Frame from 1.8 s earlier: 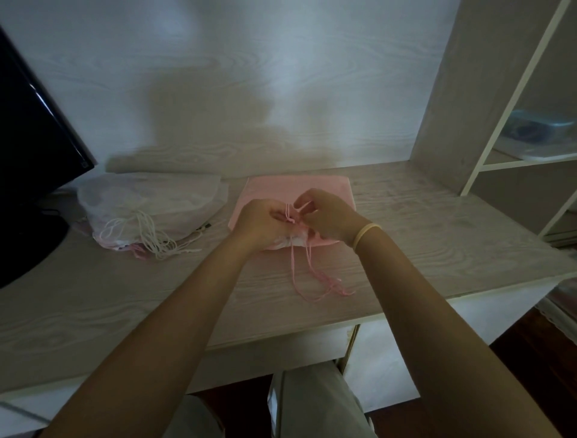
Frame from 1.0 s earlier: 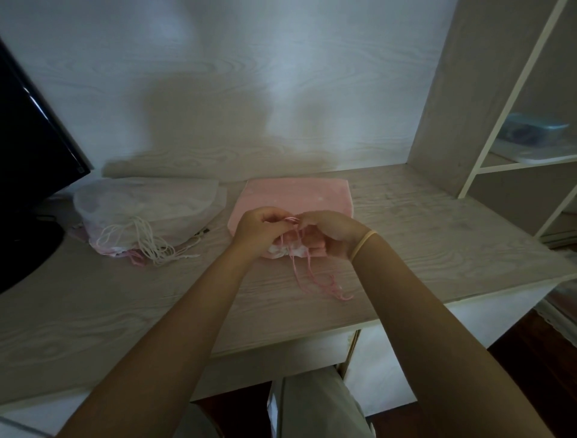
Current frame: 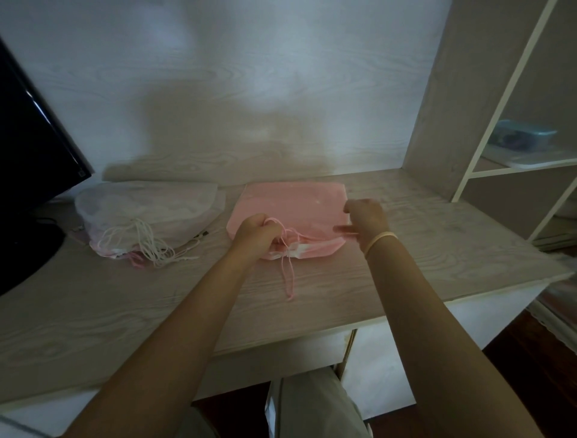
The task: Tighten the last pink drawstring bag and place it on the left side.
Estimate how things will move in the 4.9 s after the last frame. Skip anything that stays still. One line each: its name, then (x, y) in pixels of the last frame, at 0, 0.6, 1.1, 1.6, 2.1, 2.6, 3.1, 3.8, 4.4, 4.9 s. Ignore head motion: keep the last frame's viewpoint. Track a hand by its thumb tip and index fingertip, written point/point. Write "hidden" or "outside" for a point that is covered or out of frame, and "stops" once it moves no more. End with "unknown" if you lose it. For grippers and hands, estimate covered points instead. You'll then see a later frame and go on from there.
left hand: (278, 233)/(282, 233) (280, 227)/(272, 234) (223, 204)/(239, 218) (276, 245)/(268, 252) (276, 238)/(275, 250) (276, 258)/(263, 268) (285, 247)/(278, 260) (273, 239)/(283, 239) (303, 236)/(297, 251) (304, 235)/(298, 255)
right hand: (346, 211)/(348, 206) (291, 227)/(290, 240) (297, 233)/(297, 243) (291, 231)/(293, 241) (296, 237)/(294, 239) (312, 245)/(312, 245) (297, 250)/(306, 253) (301, 247)/(307, 248) (300, 256)/(304, 263) (282, 176)/(276, 185)

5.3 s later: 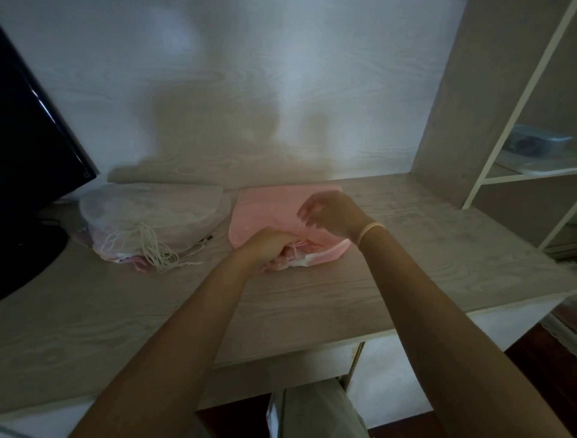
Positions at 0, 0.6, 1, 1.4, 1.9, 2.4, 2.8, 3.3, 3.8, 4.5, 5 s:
pink drawstring bag: (288, 223) (290, 222) (289, 220) (288, 218) (287, 219) (289, 221) (295, 222) (294, 222) (296, 223) (298, 220) (307, 223)
left hand: (301, 237)/(292, 254) (279, 237)/(290, 235) (283, 232)/(282, 233) (286, 246)/(280, 239) (282, 246)/(282, 239) (283, 249)/(286, 246) (281, 253)/(281, 247) (283, 251)/(283, 246) (281, 248)/(282, 253) (253, 247)/(230, 259) (300, 251)/(301, 223)
right hand: (312, 215)/(299, 215) (312, 236)/(310, 237) (286, 248)/(291, 240) (290, 233)/(289, 232) (298, 233)/(290, 235) (294, 247)/(290, 248) (291, 252)/(290, 252) (291, 249)/(288, 252) (299, 250)/(295, 249) (316, 232)/(324, 239) (350, 228)/(379, 224)

